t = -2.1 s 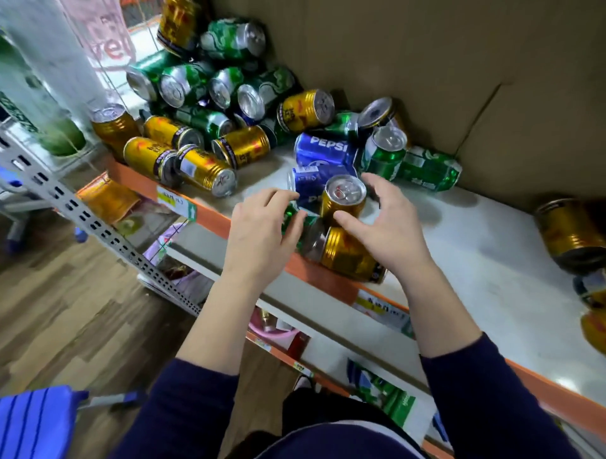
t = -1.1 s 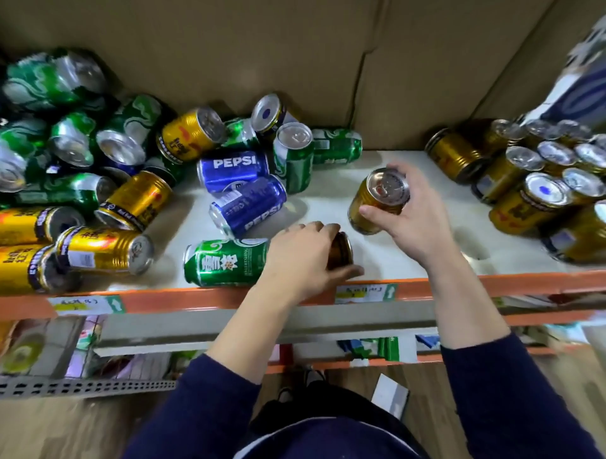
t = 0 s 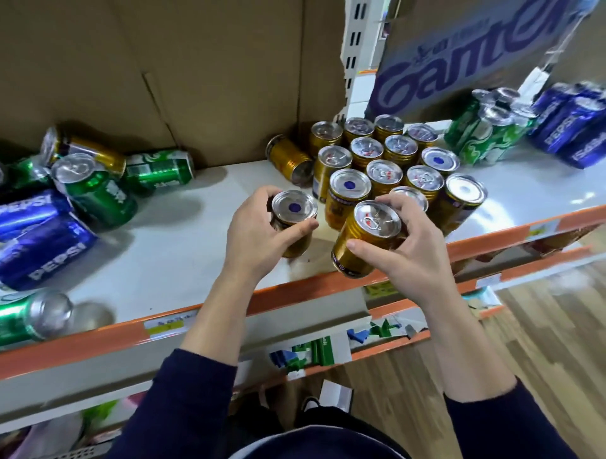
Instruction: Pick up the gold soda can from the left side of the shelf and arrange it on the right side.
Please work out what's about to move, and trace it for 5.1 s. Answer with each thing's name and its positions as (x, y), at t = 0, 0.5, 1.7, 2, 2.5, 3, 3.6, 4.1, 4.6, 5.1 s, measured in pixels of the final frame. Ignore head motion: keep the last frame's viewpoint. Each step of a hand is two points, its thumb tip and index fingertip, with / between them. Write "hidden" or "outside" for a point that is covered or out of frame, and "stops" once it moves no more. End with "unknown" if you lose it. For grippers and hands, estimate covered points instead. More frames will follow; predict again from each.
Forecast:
gold soda can: (366, 238) (403, 248) (507, 160) (455, 96) (411, 119) stops
gold soda can: (293, 221) (352, 228) stops
left hand: (320, 219)/(287, 195) (370, 237)/(344, 197) (447, 195)/(421, 174) (451, 190)/(419, 175) (441, 188)/(417, 175) (442, 192)/(420, 176) (257, 308)/(233, 294) outside outside outside
right hand: (349, 244)/(373, 201) (384, 252)/(414, 212) (502, 154)/(517, 126) (448, 97)/(467, 69) (412, 117)/(411, 107) (436, 123)/(427, 114) (306, 247)/(291, 233) (56, 403)/(37, 390) outside outside

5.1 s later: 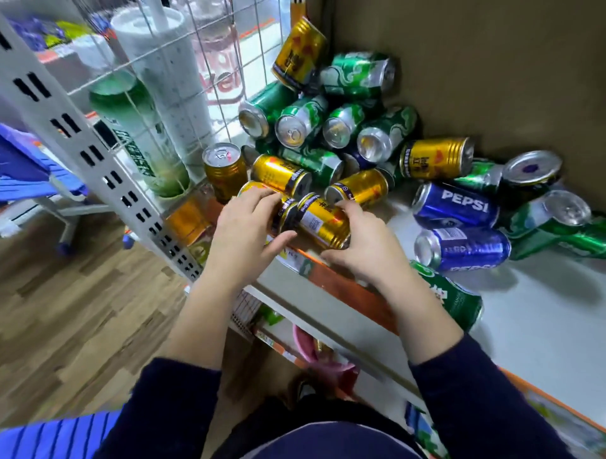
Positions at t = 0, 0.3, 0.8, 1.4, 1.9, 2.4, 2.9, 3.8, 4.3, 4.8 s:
gold soda can: (269, 206) (272, 212) (351, 226) outside outside hidden hidden outside outside outside
gold soda can: (325, 221) (343, 226) (453, 280) outside hidden hidden hidden outside outside outside
left hand: (291, 237)/(275, 195) (277, 233)/(290, 190) (373, 229)/(372, 204) outside unknown
right hand: (320, 255)/(337, 203) (334, 249)/(356, 207) (448, 280)/(491, 253) outside unknown

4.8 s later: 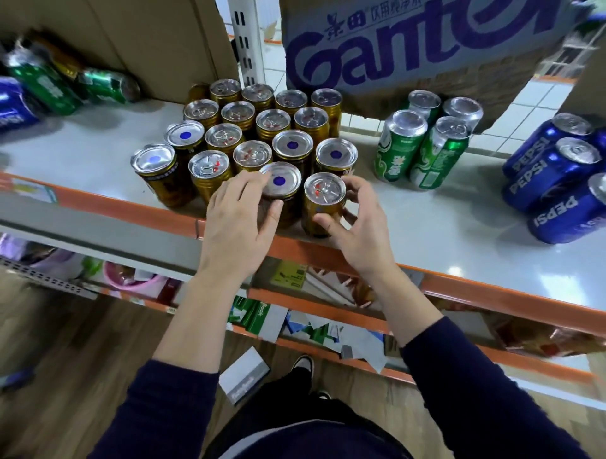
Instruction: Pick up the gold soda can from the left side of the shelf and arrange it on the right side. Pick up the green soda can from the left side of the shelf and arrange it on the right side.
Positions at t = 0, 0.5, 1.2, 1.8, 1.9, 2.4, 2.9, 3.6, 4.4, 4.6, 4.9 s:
left hand: (275, 203)/(267, 180) (234, 256)/(222, 230) outside outside outside outside outside outside outside outside outside
right hand: (314, 216)/(339, 183) (306, 235)/(313, 218) (16, 306)/(10, 290) outside outside outside outside outside outside outside outside

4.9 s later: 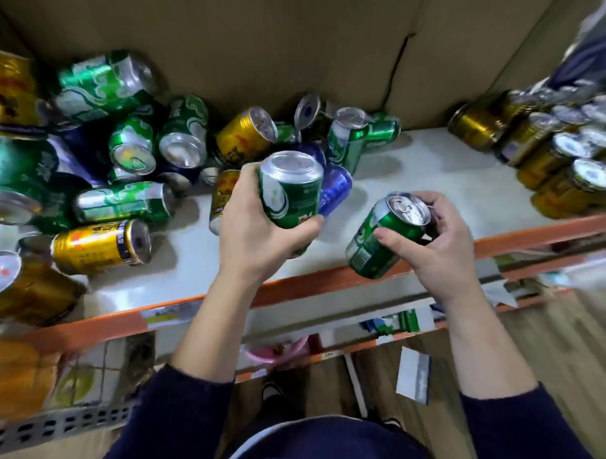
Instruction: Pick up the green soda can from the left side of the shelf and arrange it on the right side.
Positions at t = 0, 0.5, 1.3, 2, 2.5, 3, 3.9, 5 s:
green Sprite can: (388, 235) outside outside outside outside outside outside hidden
green Sprite can: (291, 197) (538, 249) outside outside outside outside outside hidden
left hand: (317, 217)/(281, 178) (585, 280)/(541, 218) outside outside outside outside outside outside
right hand: (378, 234)/(401, 201) outside outside outside outside outside outside outside

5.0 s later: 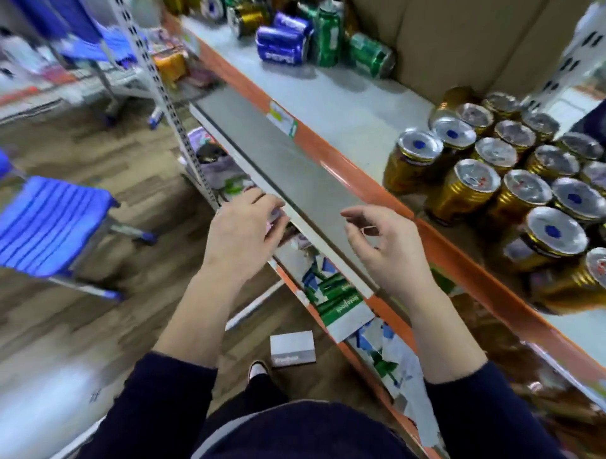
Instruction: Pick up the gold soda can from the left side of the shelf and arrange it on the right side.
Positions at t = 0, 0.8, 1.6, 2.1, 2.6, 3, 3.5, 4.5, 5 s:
gold soda can: hidden outside outside outside outside (224, 3) (273, 81) (357, 106) (388, 132)
gold soda can: hidden outside outside outside outside (243, 17) (308, 118) (416, 121) (422, 119)
left hand: (282, 216)/(278, 208) (188, 74)/(188, 67) outside outside outside outside (275, 60)/(283, 51) (357, 99)/(371, 83) (394, 129)/(401, 105)
right hand: (349, 225)/(343, 210) (235, 66)/(232, 54) outside (193, 10)/outside outside (234, 4)/outside (298, 95)/(337, 92) (416, 94)/(448, 93) (458, 71)/(470, 68)

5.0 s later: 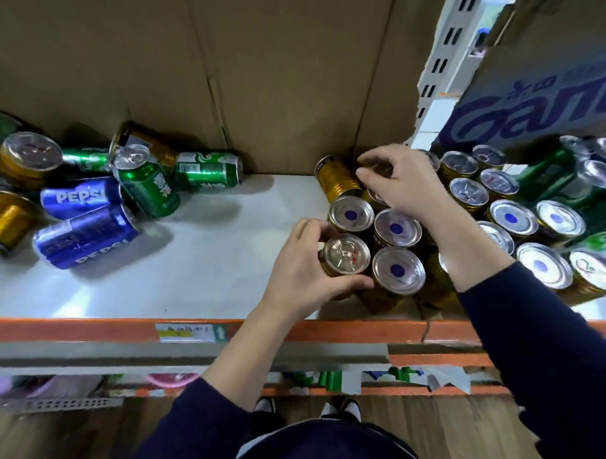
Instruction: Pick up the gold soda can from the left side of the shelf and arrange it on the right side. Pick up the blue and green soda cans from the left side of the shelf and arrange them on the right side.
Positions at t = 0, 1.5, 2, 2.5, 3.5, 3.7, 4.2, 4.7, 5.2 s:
blue Pepsi can: (85, 237) (85, 237) (85, 237) (85, 237) (74, 223) (83, 221) (359, 333) outside outside
green Sprite can: (146, 181) (146, 181) (146, 181) (146, 181) (170, 183) (194, 199) (467, 330) outside outside
left hand: (376, 280)/(339, 234) (256, 230)/(251, 233) (260, 235)/(252, 232) (139, 240)/(121, 224) (98, 244)/(65, 203) (109, 225)/(82, 186) (401, 316)/(369, 261) outside outside
right hand: (359, 168)/(358, 155) (324, 184)/(324, 167) (331, 178)/(327, 165) (189, 198)/(190, 182) (144, 191)/(180, 163) (170, 203)/(208, 173) (462, 338)/(486, 287) outside outside

